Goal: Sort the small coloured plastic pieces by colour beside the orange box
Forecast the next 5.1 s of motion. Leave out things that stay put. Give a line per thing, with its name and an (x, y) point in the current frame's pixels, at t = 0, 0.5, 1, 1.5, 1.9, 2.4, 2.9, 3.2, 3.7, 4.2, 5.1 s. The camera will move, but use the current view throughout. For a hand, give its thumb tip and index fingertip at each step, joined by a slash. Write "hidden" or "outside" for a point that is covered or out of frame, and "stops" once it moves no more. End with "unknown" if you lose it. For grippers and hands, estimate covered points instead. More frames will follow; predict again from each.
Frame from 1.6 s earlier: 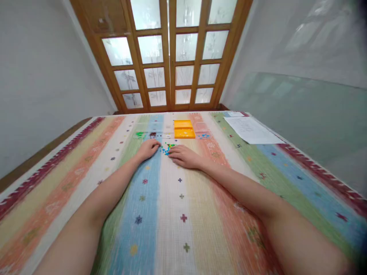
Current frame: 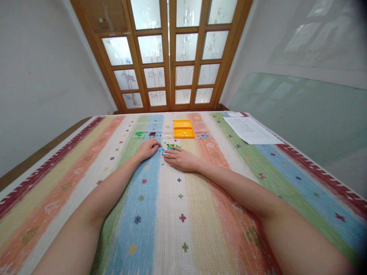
small blue plastic piece: hidden hidden hidden (175, 151) (199, 133) hidden hidden hidden hidden hidden hidden
small blue plastic piece: (163, 163) (163, 163) (163, 163) (163, 163) (163, 163) (163, 163) (163, 164) (168, 150) hidden hidden hidden
right hand: (170, 166)/(164, 163) (173, 161)/(168, 160) (174, 156)/(171, 157) (176, 154)/(175, 154) (200, 133)/(199, 134) (170, 159)/(167, 160) (167, 168)/(161, 168) (173, 156)/(166, 154) (198, 133)/(195, 130) (180, 147)/(177, 144) (170, 162)/(163, 158)

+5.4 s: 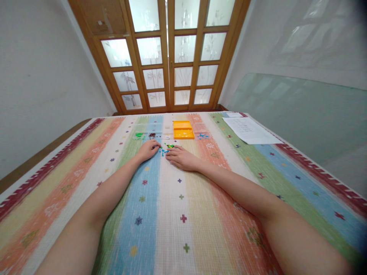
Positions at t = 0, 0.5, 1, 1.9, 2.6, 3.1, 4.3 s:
small blue plastic piece: (166, 154) (169, 151) (187, 135) hidden hidden hidden hidden
right hand: (171, 163)/(164, 160) (173, 157)/(167, 154) (188, 138)/(184, 136) (183, 144)/(179, 142) (174, 159)/(167, 156) stops

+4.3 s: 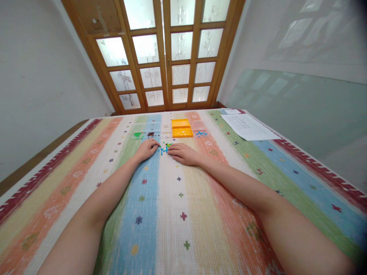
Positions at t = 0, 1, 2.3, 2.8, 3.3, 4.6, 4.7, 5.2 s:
left hand: (157, 146)/(160, 147) (157, 146)/(160, 147) (157, 146)/(160, 147) (157, 147)/(160, 147) (157, 147)/(161, 147) (157, 147)/(160, 147) (157, 147)/(160, 147) (178, 163)/(182, 160)
right hand: (173, 157)/(166, 155) (173, 158)/(166, 155) (173, 158)/(166, 155) (173, 158)/(166, 156) (174, 155)/(168, 154) (178, 153)/(175, 153) (178, 152)/(176, 153) (182, 145)/(180, 146)

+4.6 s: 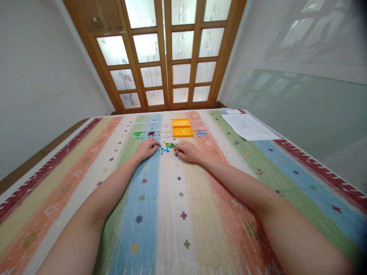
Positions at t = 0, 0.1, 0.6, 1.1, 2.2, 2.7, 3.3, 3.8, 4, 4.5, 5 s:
left hand: (157, 146)/(160, 147) (158, 146)/(160, 147) (178, 163)/(182, 159) (159, 146)/(162, 145) (157, 144)/(158, 145) (140, 133)/(140, 133) (145, 138)/(147, 135) (157, 144)/(160, 144) (158, 145)/(161, 145) (161, 147)/(166, 143) (162, 148)/(168, 145)
right hand: (178, 152)/(176, 153) (178, 152)/(176, 153) (183, 145)/(180, 146) (183, 145)/(180, 146) (182, 146)/(179, 147) (181, 147)/(178, 148) (175, 153)/(170, 153) (170, 161)/(162, 158) stops

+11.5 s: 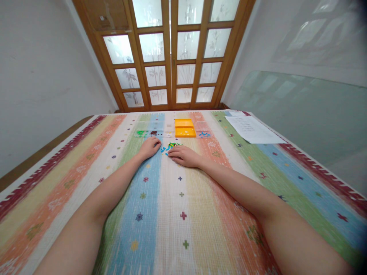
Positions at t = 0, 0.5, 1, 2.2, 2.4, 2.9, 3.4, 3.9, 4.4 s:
left hand: (161, 144)/(161, 146) (161, 144)/(161, 146) (161, 144)/(161, 146) (161, 145)/(161, 146) (161, 145)/(162, 146) (160, 143)/(161, 145) (159, 146)/(162, 146) (159, 146)/(160, 146) (155, 139)/(156, 140)
right hand: (173, 159)/(167, 158) (173, 160)/(167, 158) (173, 159)/(167, 158) (173, 159)/(167, 158) (173, 159)/(167, 158) (175, 154)/(171, 154) (178, 149)/(176, 150) stops

